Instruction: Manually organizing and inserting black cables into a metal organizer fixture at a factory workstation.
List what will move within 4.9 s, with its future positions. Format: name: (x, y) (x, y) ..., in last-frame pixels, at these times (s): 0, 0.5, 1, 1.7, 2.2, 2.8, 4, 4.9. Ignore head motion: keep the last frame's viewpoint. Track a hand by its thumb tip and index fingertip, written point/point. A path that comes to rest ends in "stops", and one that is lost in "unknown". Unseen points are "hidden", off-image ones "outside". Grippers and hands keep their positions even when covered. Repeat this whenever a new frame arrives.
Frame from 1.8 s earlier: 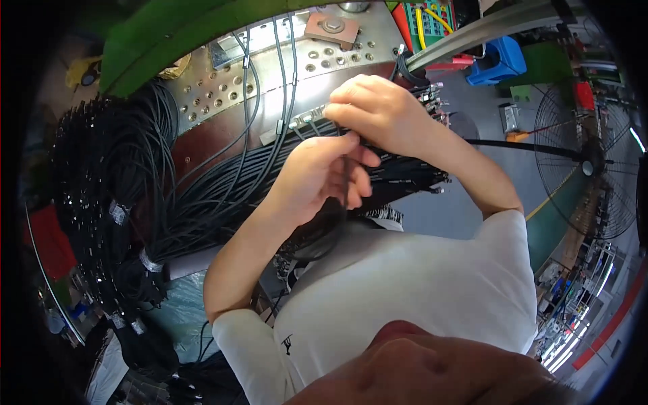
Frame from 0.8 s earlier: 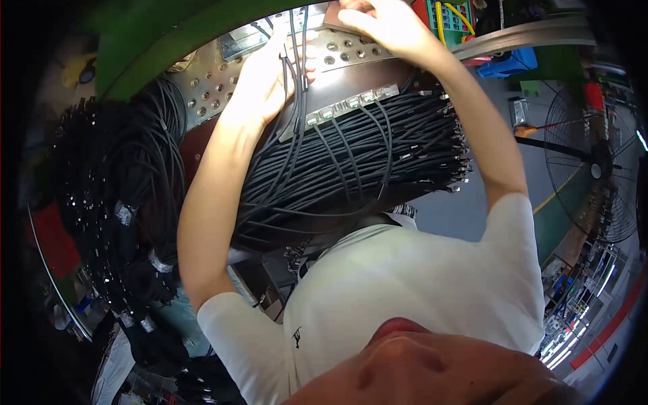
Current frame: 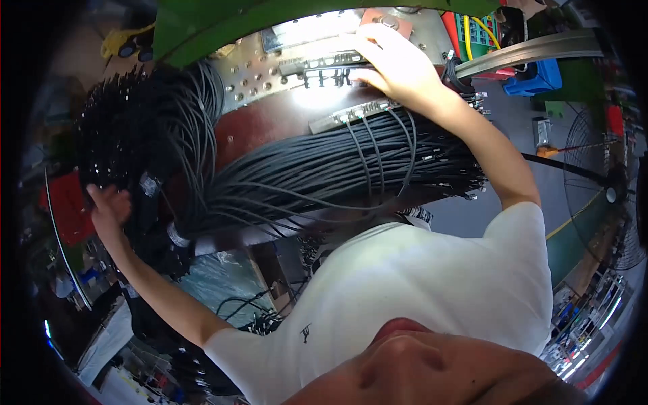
slotted metal fixture bar: (359, 112) (330, 30) hidden hidden hidden hidden (334, 30) (270, 71)
slotted metal fixture bar: (329, 67) (347, 56) stops
small bunch of black cables: (381, 162) (333, 117) (343, 86) (343, 86) (343, 86) (343, 86) (348, 104) (337, 129)
yellow-handled cutters: (477, 32) (477, 32) (477, 32) (477, 32) (477, 32) (477, 32) (477, 32) (543, 119)
black comb-shaped plastic runner: (328, 77) (359, 80) stops
left hand: (90, 191)/(109, 186) (318, 36)/(331, 50) (291, 27)/(291, 19) (302, 32)/(284, 20) (294, 32)/(280, 18) (303, 28)/(287, 22) (222, 47)/(228, 45) (311, 58)/(302, 29)
right hand: (355, 74)/(346, 49) (335, 22)/(335, 13) (351, 30)/(351, 19) (344, 18)/(344, 5) (357, 13)/outside (359, 23)/(361, 15) (407, 63)/(406, 37) (525, 121)/(545, 104)

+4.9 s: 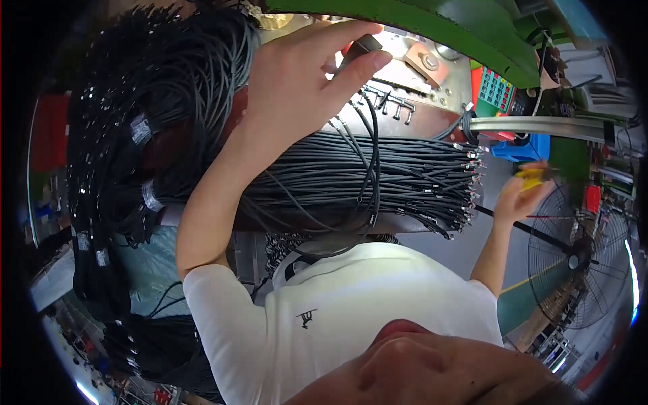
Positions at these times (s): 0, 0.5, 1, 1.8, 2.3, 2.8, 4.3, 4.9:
slotted metal fixture bar: (354, 56) (333, 55) (316, 53) (319, 69) (317, 73) (309, 90) (373, 47) hidden
small bunch of black cables: (364, 137) (368, 138) (367, 138) (376, 135) (376, 136) (368, 142) (339, 106) (349, 112)
yellow-handled cutters: (534, 176) (376, 149) (377, 140) (411, 131) (385, 135) (415, 141) (504, 91) (504, 91)
left hand: (372, 62)/(374, 34) (355, 59)/(342, 36) (357, 35)/(331, 27) (350, 47)/(333, 24) (346, 46)/(327, 22) (326, 50)/(309, 25) (373, 49)/(366, 48) (341, 33)/(348, 25)
right hand: (517, 175)/(537, 163) (395, 162)/(382, 127) (396, 163)/(386, 126) (421, 147)/(410, 105) (396, 143)/(386, 114) (423, 143)/(416, 120) (382, 39)/(378, 33) (387, 59)/(384, 56)

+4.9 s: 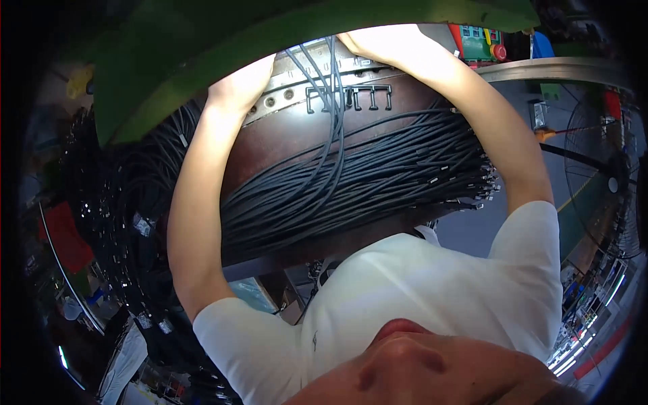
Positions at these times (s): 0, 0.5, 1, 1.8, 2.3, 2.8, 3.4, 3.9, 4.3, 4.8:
slotted metal fixture bar: (329, 70) (329, 70) (329, 70) (329, 70) (329, 70) hidden hidden (351, 111) (386, 133) (381, 127)
small bunch of black cables: hidden hidden hidden hidden hidden (246, 181) (379, 157) (395, 190) (377, 185) (355, 184)
black comb-shaped plastic runner: (349, 97) (349, 97) (349, 97) (349, 97) (351, 97) (377, 91) hidden hidden hidden hidden
left hand: (276, 39)/(278, 27) (284, 40)/(262, 27) (293, 255)/(285, 241) (288, 241)/(279, 226) (440, 215)/(449, 172) (271, 186)/(261, 166) (401, 173)/(372, 177) (412, 208)/(424, 211) (380, 200)/(400, 198) (355, 200)/(388, 207)
right hand: (344, 38)/(340, 35) (359, 28)/(356, 28) (463, 190)/(466, 172) (450, 190)/(446, 179) (387, 93)/(390, 82) (393, 106)/(394, 78) (452, 108)/(453, 91) (384, 103)/(376, 87) (410, 167)/(400, 157) (361, 145)/(361, 136)

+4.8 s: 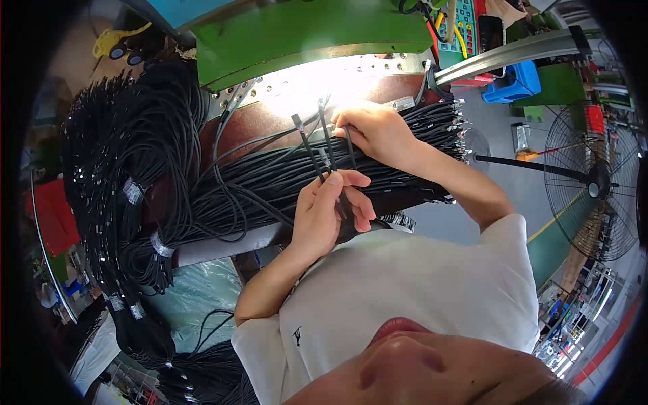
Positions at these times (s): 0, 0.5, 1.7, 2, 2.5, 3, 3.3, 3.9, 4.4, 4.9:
slotted metal fixture bar: hidden hidden hidden hidden hidden hidden (288, 42) (308, 37) (312, 88) (322, 88)
slotted metal fixture bar: (359, 114) (350, 123) (353, 121) (354, 120) (358, 123) (354, 117) (350, 116) (348, 118) (348, 118) (315, 35)
small bunch of black cables: (273, 137) (273, 137) (273, 137) (273, 137) (273, 137) (302, 102) (317, 94) (323, 103) (110, 197) hidden
small bunch of black cables: (334, 167) (344, 171) (361, 164) (366, 157) (389, 171) (377, 165) (377, 165) (377, 165) (377, 165) (313, 115)
black comb-shaped plastic runner: hidden hidden hidden hidden hidden hidden hidden (306, 39) (316, 92) (325, 90)
left hand: (333, 171)/(363, 181) (333, 153)/(361, 155) (374, 164)/(405, 183) (378, 152)/(403, 176) (413, 149)/(416, 192) (267, 52)/(274, 54) (317, 39)/(340, 47) (317, 67)/(344, 79) (81, 199)/(103, 190) (302, 44)/(320, 56)
right hand: (341, 132)/(342, 123) (370, 118)/(374, 112) (375, 124)/(383, 117) (376, 119)/(371, 110) (389, 122)/(381, 113) (391, 113)/(395, 104) (394, 109)/(391, 104) (328, 35)/(326, 32) (352, 97)/(342, 77) (322, 31)/(324, 26)

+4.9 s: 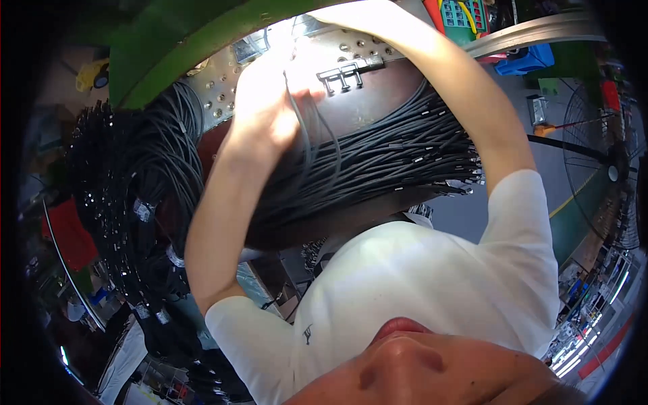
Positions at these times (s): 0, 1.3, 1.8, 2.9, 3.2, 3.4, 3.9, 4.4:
small bunch of black cables: (309, 116) (309, 131) stops
small bunch of black cables: hidden hidden hidden hidden hidden hidden (226, 187) (390, 145)
black comb-shaped plastic runner: (336, 78) (336, 78) (336, 78) (336, 78) (336, 78) (336, 78) (376, 67) hidden
left hand: (282, 42)/(305, 52) (260, 39)/(255, 23) (258, 156)/(258, 133) (282, 235)/(274, 222) (351, 272)/(364, 240) (423, 198)/(413, 143) (226, 185)/(225, 172) (406, 163)/(378, 165)
right hand: (307, 20)/(309, 14) (319, 15)/(317, 6) (431, 70)/(425, 48) (442, 180)/(441, 165) (494, 116)/(490, 101) (350, 94)/(337, 60) (383, 76)/(392, 62) (459, 123)/(456, 98)

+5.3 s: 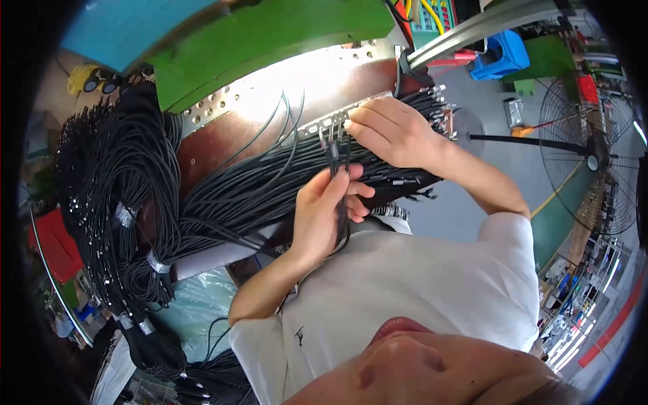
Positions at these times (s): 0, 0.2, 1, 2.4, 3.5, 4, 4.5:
slotted metal fixture bar: hidden hidden hidden hidden (266, 35) (266, 35) (262, 54)
small bunch of black cables: (283, 122) (283, 122) (283, 122) (283, 122) (293, 92) (289, 75) (251, 133)
small bunch of black cables: (339, 167) (301, 189) (328, 179) (347, 171) (361, 165) stops
left hand: (338, 171)/(353, 163) (290, 169)/(301, 146) (325, 158)/(337, 170) (334, 164)/(359, 174) (283, 111)/(285, 99) (279, 35)/(300, 41) (265, 123)/(268, 149)
right hand: (362, 139)/(351, 129) (338, 124)/(334, 116) (345, 146)/(337, 136) (368, 111)/(362, 107) (376, 108)/(377, 102) (336, 23)/(327, 14) (292, 58)/(279, 48)

